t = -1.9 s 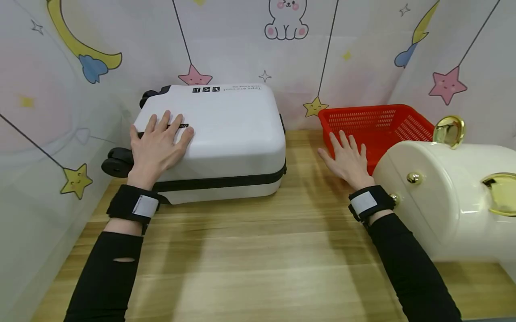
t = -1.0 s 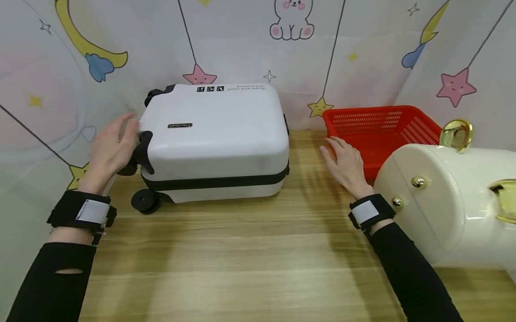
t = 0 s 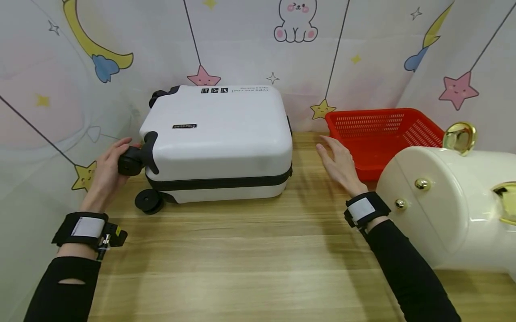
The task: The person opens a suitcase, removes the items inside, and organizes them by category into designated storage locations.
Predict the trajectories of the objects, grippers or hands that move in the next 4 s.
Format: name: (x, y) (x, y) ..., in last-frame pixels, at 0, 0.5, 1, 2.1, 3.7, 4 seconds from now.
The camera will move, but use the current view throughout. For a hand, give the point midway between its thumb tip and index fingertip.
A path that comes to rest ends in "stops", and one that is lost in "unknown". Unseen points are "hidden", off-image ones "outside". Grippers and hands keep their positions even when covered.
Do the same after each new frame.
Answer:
white hard-shell suitcase: (219, 141) (221, 143) (227, 145) (240, 146) (253, 149) (257, 152)
left hand: (128, 141) (135, 147) (147, 158) (171, 149) (179, 134) (177, 139)
right hand: (313, 141) (310, 140) (308, 133) (306, 125) (282, 127) (285, 126)

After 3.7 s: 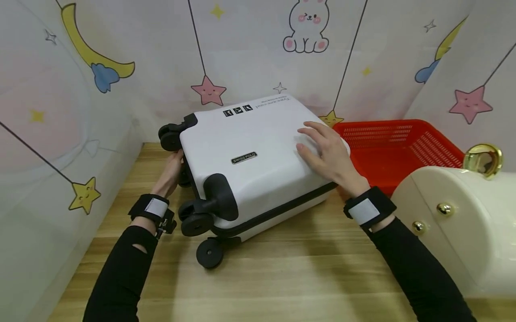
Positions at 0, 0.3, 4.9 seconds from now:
white hard-shell suitcase: (260, 161) (264, 164) (265, 170)
right hand: (293, 141) (295, 140) (217, 226)

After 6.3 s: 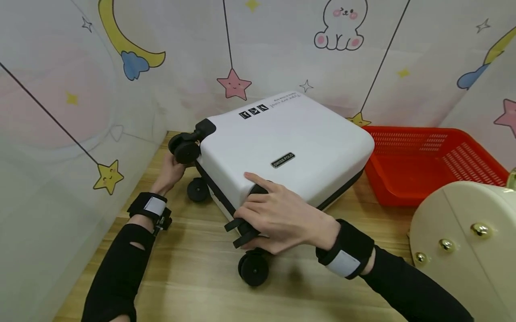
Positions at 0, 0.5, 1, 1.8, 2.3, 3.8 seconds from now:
left hand: (191, 154) (188, 174) (196, 193) (210, 219) (216, 230) (262, 256)
right hand: (237, 233) (232, 232) (224, 232) (226, 225) (251, 210) (277, 191)

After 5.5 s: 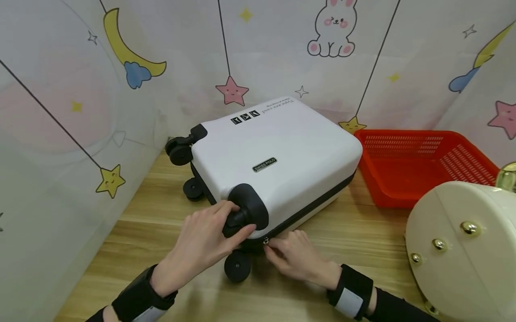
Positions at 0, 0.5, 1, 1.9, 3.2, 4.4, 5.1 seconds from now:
white hard-shell suitcase: (272, 167) (268, 168) (261, 172) (251, 172) (250, 172) (251, 172) (245, 174)
left hand: (241, 220) (227, 217) (198, 213) (181, 189) (286, 192) (286, 204) (264, 217)
right hand: (269, 250) (301, 225) (328, 216) (316, 233) (328, 229) (332, 192) (321, 221)

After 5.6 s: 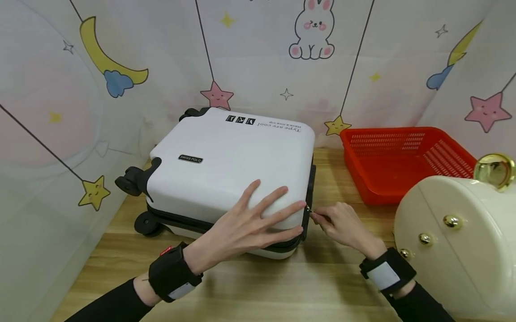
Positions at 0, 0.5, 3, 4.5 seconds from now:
left hand: (278, 226) (276, 229) (272, 236) (278, 236)
right hand: (309, 218) (313, 191) (301, 150) (300, 203)

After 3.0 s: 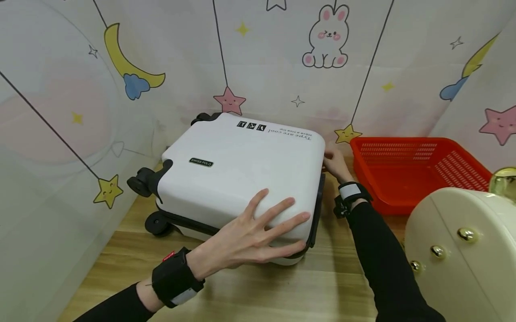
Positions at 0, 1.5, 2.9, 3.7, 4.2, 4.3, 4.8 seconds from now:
white hard-shell suitcase: (242, 183) (243, 181) (253, 179) (271, 178) (277, 177) (278, 176) (270, 166)
left hand: (282, 240) (289, 240) (193, 172) (240, 178) (244, 159) (244, 150) (243, 98)
right hand: (311, 156) (309, 209) (326, 196) (332, 204) (328, 210) (330, 204) (314, 203)

